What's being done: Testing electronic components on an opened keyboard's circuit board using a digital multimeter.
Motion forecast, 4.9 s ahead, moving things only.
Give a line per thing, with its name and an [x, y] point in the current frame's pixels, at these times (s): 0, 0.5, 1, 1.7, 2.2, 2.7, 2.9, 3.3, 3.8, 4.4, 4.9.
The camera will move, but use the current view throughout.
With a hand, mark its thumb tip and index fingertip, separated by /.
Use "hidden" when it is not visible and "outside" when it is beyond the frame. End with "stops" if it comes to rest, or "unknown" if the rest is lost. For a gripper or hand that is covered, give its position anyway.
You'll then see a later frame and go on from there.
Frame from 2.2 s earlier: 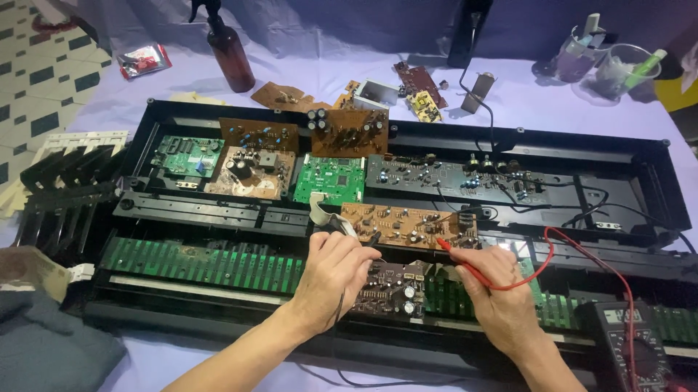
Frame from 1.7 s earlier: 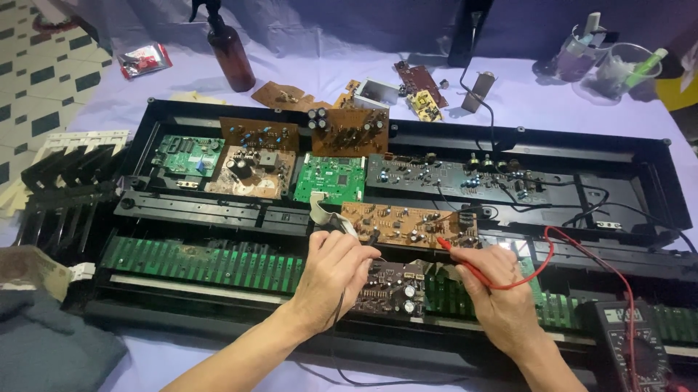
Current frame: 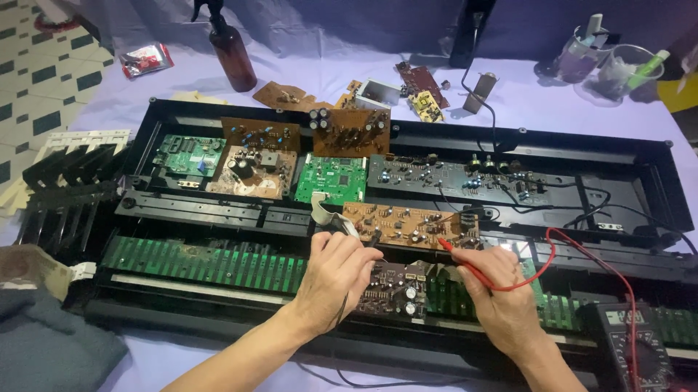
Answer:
red multimeter probe: [462, 260] [463, 260] [463, 260] [463, 259] [465, 263] [432, 291] [432, 288] [472, 268] [457, 268] stops
black multimeter probe: [373, 242] [373, 242] [377, 242] [379, 246] [377, 251] [373, 256] [376, 253] [379, 250] stops
right hand: [461, 271]/[456, 254] [461, 272]/[455, 254] [462, 271]/[455, 254] [461, 271]/[456, 255] [470, 270]/[457, 256] [413, 321]/[422, 294] [416, 321]/[421, 293] [474, 277]/[459, 257] [454, 275]/[447, 257] stops

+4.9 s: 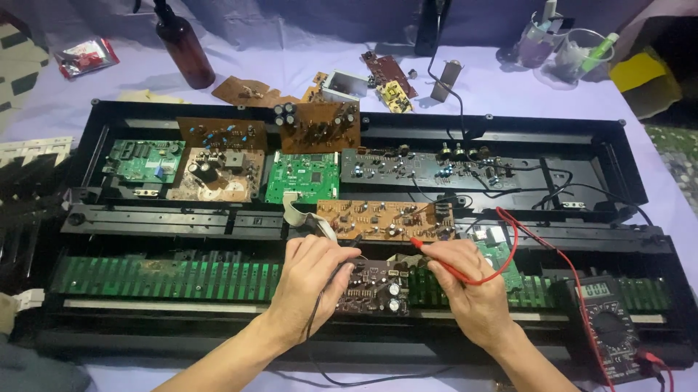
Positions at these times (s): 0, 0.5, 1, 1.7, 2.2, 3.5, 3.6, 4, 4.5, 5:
right hand: [433, 267]/[425, 249] [428, 267]/[420, 247] [434, 260]/[422, 240] [439, 257]/[423, 239] [445, 257]/[435, 244] [440, 258]/[432, 244] [442, 258]/[432, 243] [441, 258]/[432, 243] [440, 258]/[432, 243] [447, 255]/[435, 243]

